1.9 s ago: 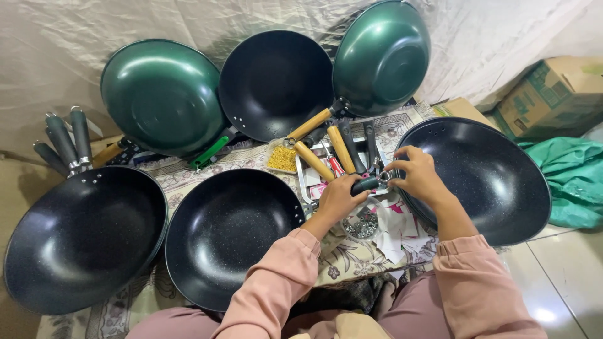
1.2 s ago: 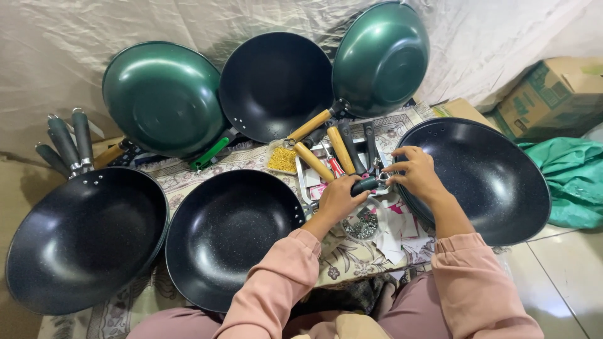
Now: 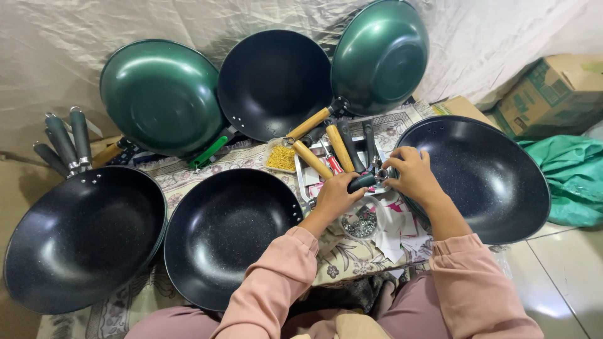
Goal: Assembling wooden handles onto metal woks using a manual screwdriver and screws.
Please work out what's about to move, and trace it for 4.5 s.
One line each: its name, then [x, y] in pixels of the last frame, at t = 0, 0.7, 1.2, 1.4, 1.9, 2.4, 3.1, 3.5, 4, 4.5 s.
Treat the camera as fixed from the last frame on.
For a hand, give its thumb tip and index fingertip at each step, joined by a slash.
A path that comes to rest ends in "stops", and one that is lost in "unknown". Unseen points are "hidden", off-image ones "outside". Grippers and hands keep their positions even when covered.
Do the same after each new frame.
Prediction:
left hand: [365, 191]/[358, 178] [364, 192]/[358, 179] [365, 192]/[359, 179] [365, 192]/[359, 179] [365, 192]/[359, 180] [366, 193]/[360, 180] [366, 193]/[360, 180] [366, 193]/[360, 180] [366, 194]/[359, 181] [353, 216]/[351, 185]
right hand: [384, 185]/[386, 171] [384, 180]/[386, 173] [379, 174]/[386, 167] [384, 173]/[389, 169] [383, 180]/[387, 171] [383, 175]/[386, 172] [385, 172]/[387, 173] [383, 171]/[388, 173] [373, 193]/[368, 177] [375, 194]/[368, 177]

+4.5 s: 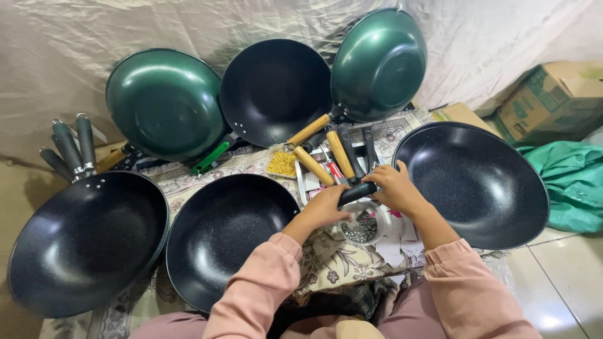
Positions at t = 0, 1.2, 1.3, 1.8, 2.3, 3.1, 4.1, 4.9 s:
left hand: [351, 220]/[350, 189] [366, 199]/[357, 176] [368, 197]/[358, 177] [368, 197]/[359, 186] stops
right hand: [373, 198]/[366, 181] [373, 195]/[361, 171] [374, 196]/[361, 171] [386, 182]/[387, 179] [385, 188]/[388, 179] [380, 177]/[387, 178] [385, 178]/[388, 179] [382, 191]/[381, 178]

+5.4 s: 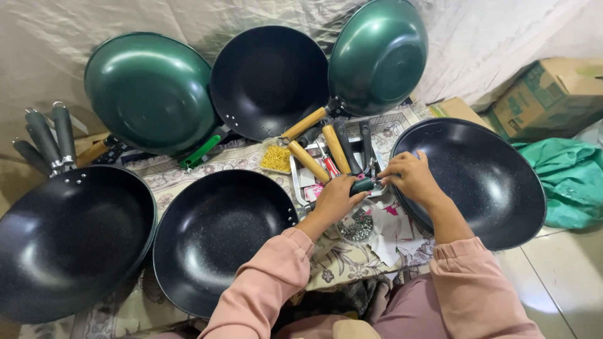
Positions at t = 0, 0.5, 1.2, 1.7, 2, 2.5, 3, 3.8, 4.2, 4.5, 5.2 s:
right hand: [381, 182]/[383, 177] [380, 182]/[383, 174] [378, 183]/[382, 180] [375, 176]/[377, 167] [377, 185]/[379, 174] [380, 176]/[381, 171] [379, 178]/[382, 176] [379, 182]/[383, 177] [376, 174]/[379, 173] [378, 178]/[380, 174] [374, 173]/[373, 167]

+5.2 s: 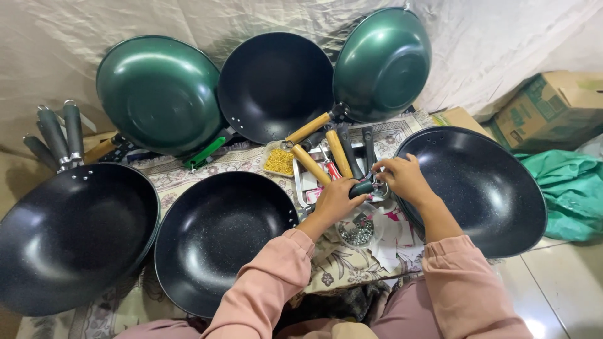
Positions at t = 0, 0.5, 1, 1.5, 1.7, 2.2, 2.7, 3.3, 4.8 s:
right hand: [376, 177]/[375, 171] [381, 178]/[381, 177] [379, 182]/[380, 177] [378, 189]/[379, 177] [376, 181]/[378, 179] [375, 175]/[379, 173] [378, 182]/[377, 172] [374, 181]/[377, 178] [381, 174]/[384, 170]

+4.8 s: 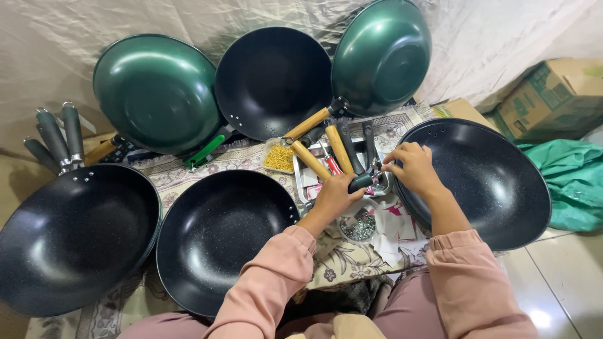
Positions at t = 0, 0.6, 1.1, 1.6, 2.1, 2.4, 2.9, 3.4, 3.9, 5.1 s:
right hand: [382, 169]/[386, 165] [378, 172]/[383, 167] [380, 170]/[386, 171] [379, 180]/[386, 179] [379, 180]/[379, 169] [380, 171]/[383, 171] stops

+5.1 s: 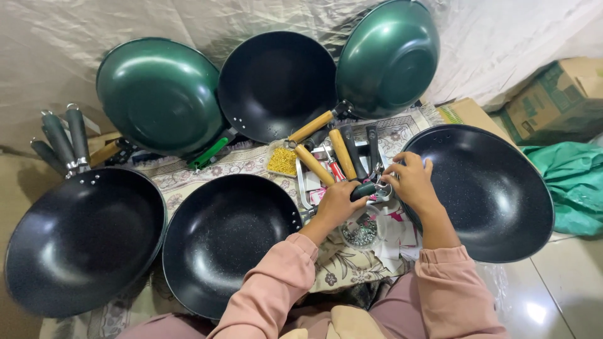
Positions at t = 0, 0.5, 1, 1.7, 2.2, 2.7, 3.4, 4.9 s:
right hand: [383, 179]/[387, 178] [387, 184]/[389, 183] [383, 178]/[384, 177] [382, 179]/[381, 173] [387, 192]/[383, 177] [383, 185]/[383, 179] stops

